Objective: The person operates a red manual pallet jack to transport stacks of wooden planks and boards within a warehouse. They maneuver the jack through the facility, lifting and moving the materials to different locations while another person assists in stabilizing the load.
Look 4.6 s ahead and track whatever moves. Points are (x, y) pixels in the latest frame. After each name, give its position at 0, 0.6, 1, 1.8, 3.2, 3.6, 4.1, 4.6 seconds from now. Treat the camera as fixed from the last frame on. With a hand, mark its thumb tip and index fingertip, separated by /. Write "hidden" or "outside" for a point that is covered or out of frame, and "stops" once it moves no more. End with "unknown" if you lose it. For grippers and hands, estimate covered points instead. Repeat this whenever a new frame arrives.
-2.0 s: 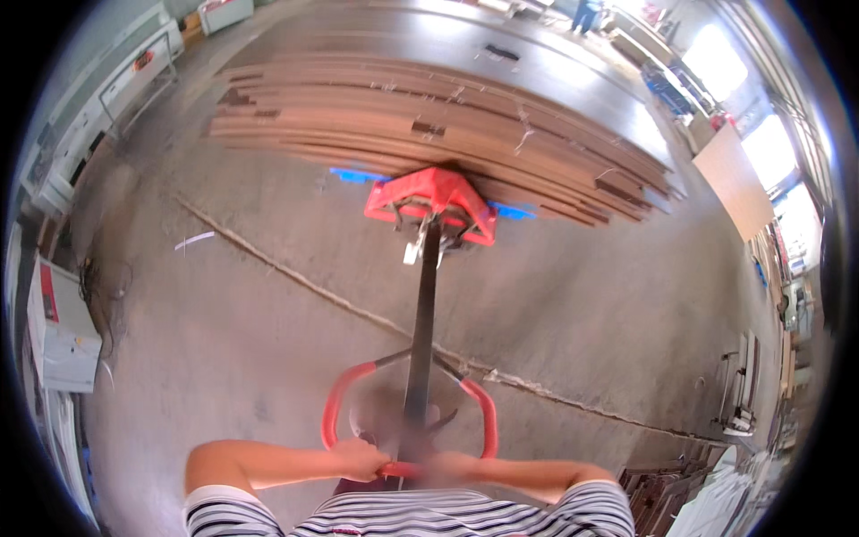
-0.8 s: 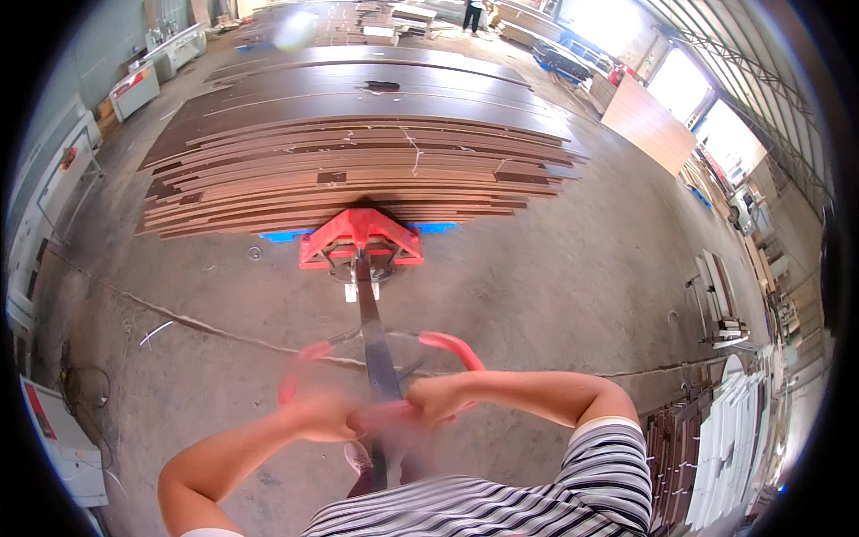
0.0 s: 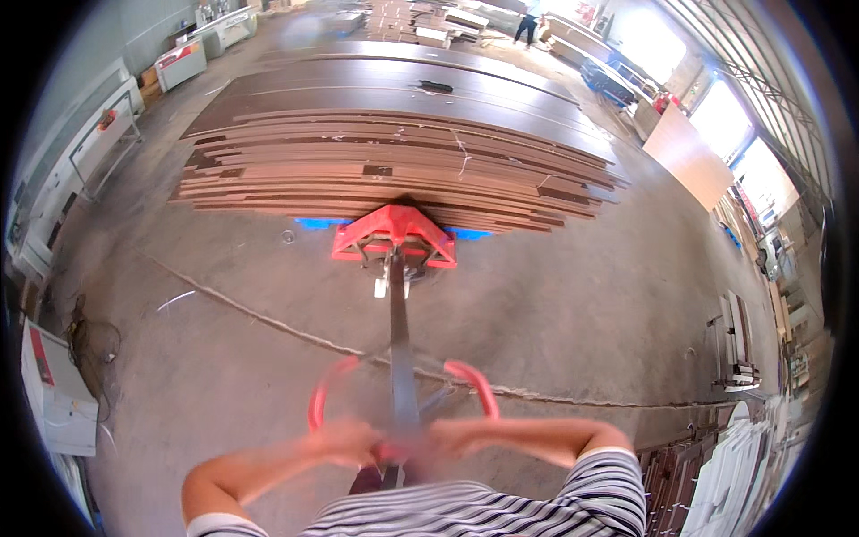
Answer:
red manual pallet jack: (396, 250) (390, 255) (381, 262) (389, 256) (382, 266) (347, 276) (312, 247) (285, 233)
stack of brown boards on a blue pallet: (403, 132) (394, 146) (378, 139) (389, 133) (383, 136) (330, 136) (300, 116) (285, 114)
left hand: (380, 459)/(380, 447) (372, 492)/(373, 484) (384, 445)/(386, 431) (383, 477)/(384, 466) (376, 469)/(380, 459) (374, 428)/(376, 417) (274, 395)/(280, 381) (211, 336)/(221, 327)
right hand: (430, 467)/(438, 459) (410, 497)/(416, 492) (437, 451)/(453, 441) (422, 479)/(434, 470) (421, 476)/(429, 463) (436, 437)/(448, 421) (336, 426)/(353, 420) (251, 377)/(265, 381)

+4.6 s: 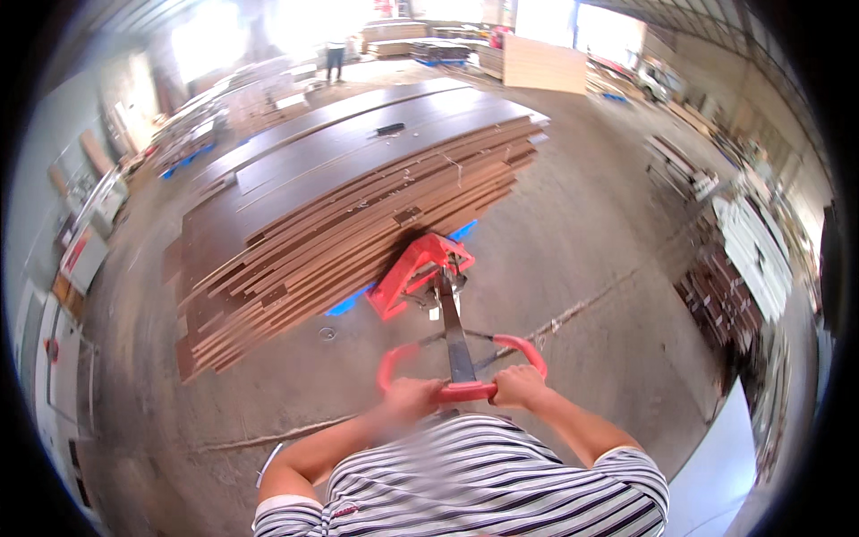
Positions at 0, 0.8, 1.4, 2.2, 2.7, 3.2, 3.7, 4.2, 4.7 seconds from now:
red manual pallet jack: (435, 279) (402, 298) (401, 330) (346, 341) (355, 356) (388, 343) (399, 286) (411, 277) (433, 310)
stack of brown boards on a blue pallet: (362, 191) (320, 203) (319, 232) (274, 224) (287, 229) (328, 207) (346, 172) (394, 177) (423, 214)
left hand: (439, 407)/(437, 393) (345, 418)/(347, 406) (345, 441)/(348, 427) (298, 459)/(304, 448) (310, 413)/(307, 393) (354, 303)/(342, 289) (306, 259)/(297, 256) (269, 279)/(263, 273) (280, 273)/(278, 278)
right hand: (495, 398)/(502, 392) (405, 431)/(413, 428) (404, 452)/(415, 446) (354, 481)/(366, 476) (424, 427)/(429, 419) (481, 246)/(481, 224) (471, 192)/(478, 179) (449, 203)/(457, 192) (464, 194)/(472, 186)

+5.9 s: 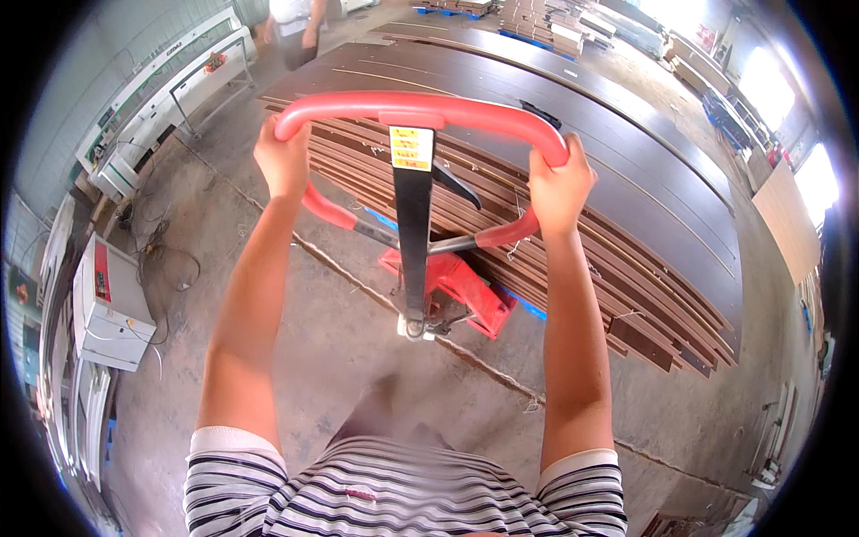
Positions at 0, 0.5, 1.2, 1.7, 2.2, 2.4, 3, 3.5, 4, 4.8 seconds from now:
red manual pallet jack: (423, 273) (422, 275) (434, 239) (426, 235) (410, 217) (410, 201) (475, 179) (476, 165) (477, 142) (457, 106)
stack of brown boards on a blue pallet: (530, 181) (525, 174) (527, 142) (512, 144) (493, 128) (501, 113) (587, 114) (593, 114) (593, 101) (559, 63)
left hand: (303, 127)/(297, 130) (312, 115)/(306, 118) (338, 111)/(326, 114) (338, 91)/(326, 90) (348, 85)/(336, 84) (353, 87)/(343, 87) (398, 89)/(388, 86) (412, 66)/(404, 63) (429, 50)/(424, 49) (462, 28)/(454, 22)
right hand: (536, 145)/(548, 150) (545, 136)/(557, 139) (551, 89)/(561, 95) (551, 77)/(561, 82) (549, 78)/(560, 83) (548, 80)/(560, 86) (557, 86)/(566, 89) (570, 84)/(580, 88) (581, 90)/(590, 96) (559, 86)/(566, 86)

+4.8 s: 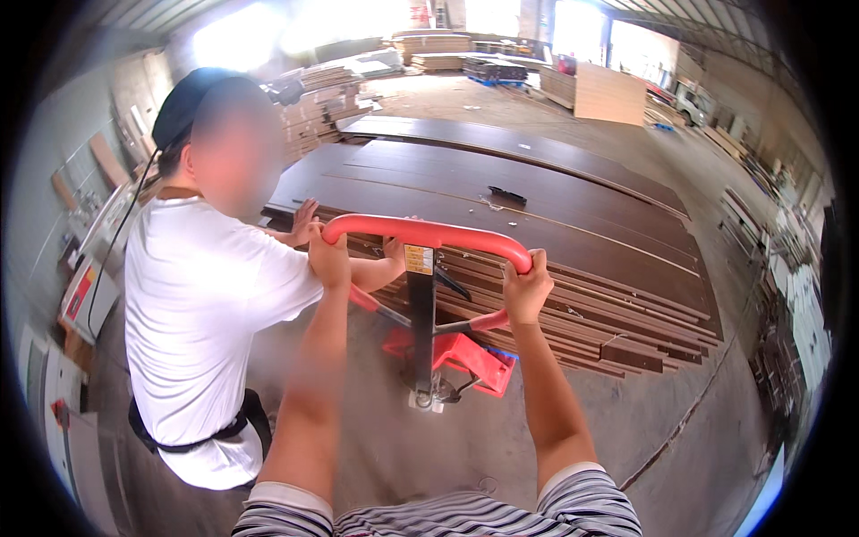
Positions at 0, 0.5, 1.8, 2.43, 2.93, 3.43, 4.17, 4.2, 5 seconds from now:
red manual pallet jack: (429, 349) (411, 343) (378, 330) (369, 317) (382, 315) (398, 312) (410, 307) (414, 302) (416, 312)
stack of brown boards on a blue pallet: (497, 228) (476, 222) (386, 186) (381, 177) (369, 185) (398, 174) (389, 174) (395, 172) (377, 175)
left hand: (339, 229)/(324, 226) (345, 217)/(331, 219) (353, 198)/(339, 195) (352, 191)/(342, 189) (360, 188)/(346, 187) (354, 184)/(343, 184) (361, 185)/(351, 183) (361, 186)/(352, 183) (356, 199)/(343, 198)
right hand: (514, 259)/(525, 257) (509, 274)/(517, 273) (510, 263)/(515, 264) (476, 274)/(484, 276) (505, 257)/(513, 256) (507, 248)/(517, 246) (527, 237)/(533, 233) (527, 239)/(534, 234) (538, 215)/(548, 219)

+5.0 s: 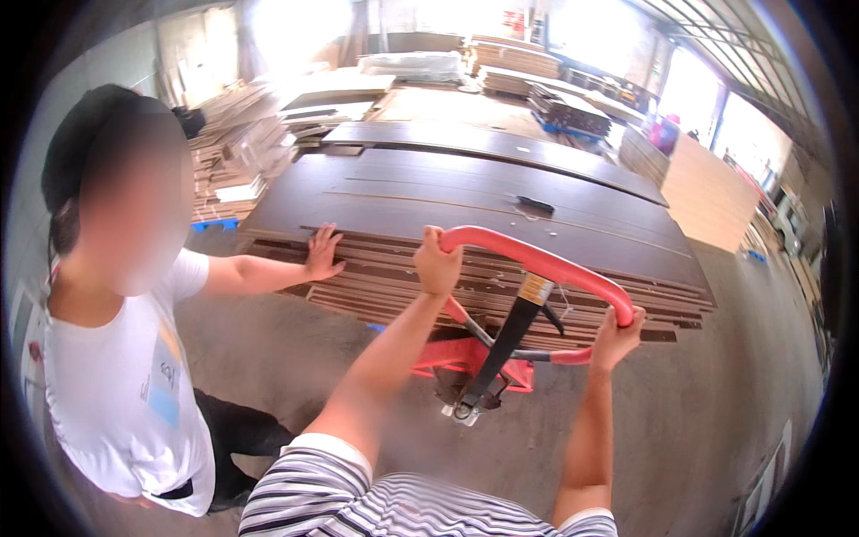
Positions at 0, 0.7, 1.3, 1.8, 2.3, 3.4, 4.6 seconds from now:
red manual pallet jack: (485, 365) (495, 378) (500, 373) (504, 377) (527, 381) (530, 363) (514, 376)
stack of brown boards on a blue pallet: (483, 224) (489, 246) (496, 237) (497, 239) (537, 248) (544, 237) (521, 258)
left hand: (454, 239)/(442, 235) (454, 237)/(444, 239) (459, 243)/(448, 242) (466, 269)/(456, 267) (463, 283)/(456, 282) (439, 259)/(432, 260) (437, 269)/(430, 271)
right hand: (617, 305)/(624, 313) (615, 298)/(621, 302) (617, 306)/(624, 308) (618, 289)/(623, 291) (611, 281)/(618, 282) (594, 276)/(603, 276) (601, 298)/(610, 295)

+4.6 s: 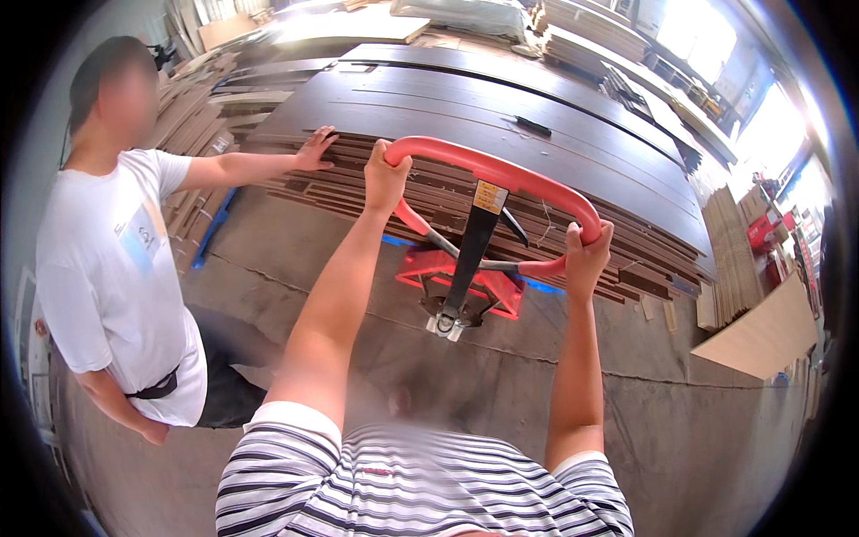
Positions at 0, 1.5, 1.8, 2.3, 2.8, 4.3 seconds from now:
red manual pallet jack: (459, 282) (448, 292) (447, 293) (426, 313) (396, 335) (441, 387)
stack of brown boards on a blue pallet: (490, 158) (442, 164) (442, 160) (410, 174) (370, 181) (488, 262)
left hand: (405, 156)/(397, 156) (421, 165)/(405, 158) (420, 165)/(405, 158) (407, 197)/(391, 190) (390, 271)/(373, 264) (374, 500)/(378, 492)
right hand: (576, 226)/(588, 227) (561, 210)/(566, 173) (566, 219)/(570, 176) (549, 262)/(565, 219) (547, 317)/(552, 342) (461, 507)/(472, 509)

